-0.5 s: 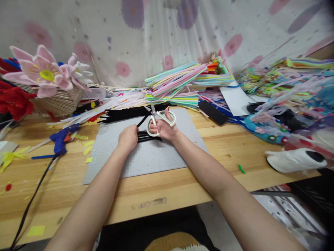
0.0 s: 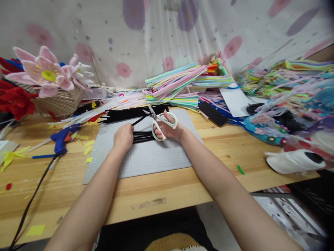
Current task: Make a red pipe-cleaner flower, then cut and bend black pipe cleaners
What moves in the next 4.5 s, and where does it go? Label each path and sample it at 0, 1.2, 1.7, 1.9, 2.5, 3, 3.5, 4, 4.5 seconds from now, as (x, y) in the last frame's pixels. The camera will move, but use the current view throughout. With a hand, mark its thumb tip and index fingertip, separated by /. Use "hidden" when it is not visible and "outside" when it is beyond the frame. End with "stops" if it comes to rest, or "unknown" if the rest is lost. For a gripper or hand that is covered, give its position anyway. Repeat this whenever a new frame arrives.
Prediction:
white-handled scissors: (159, 121) (180, 122) (183, 122) (183, 122) (183, 122) (183, 122) (183, 122) (180, 122) (177, 116)
black pipe cleaner: hidden (133, 105) (154, 105) (154, 100) (149, 134) (147, 126) (151, 122) (136, 121) (127, 122)
left hand: (130, 129)/(133, 130) (123, 106)/(123, 105) (144, 113)/(143, 111) (137, 116)/(141, 120) (150, 129)/(155, 130) (149, 127)/(151, 132) (145, 129)/(146, 132) (128, 127)/(130, 131) (124, 125)/(126, 128)
right hand: (162, 109)/(156, 128) (181, 118)/(179, 116) (166, 107)/(165, 110) (163, 107)/(165, 111) (149, 120)/(152, 122) (151, 117)/(154, 119) (157, 112)/(162, 117) (183, 122)/(181, 118) (182, 122)/(181, 119)

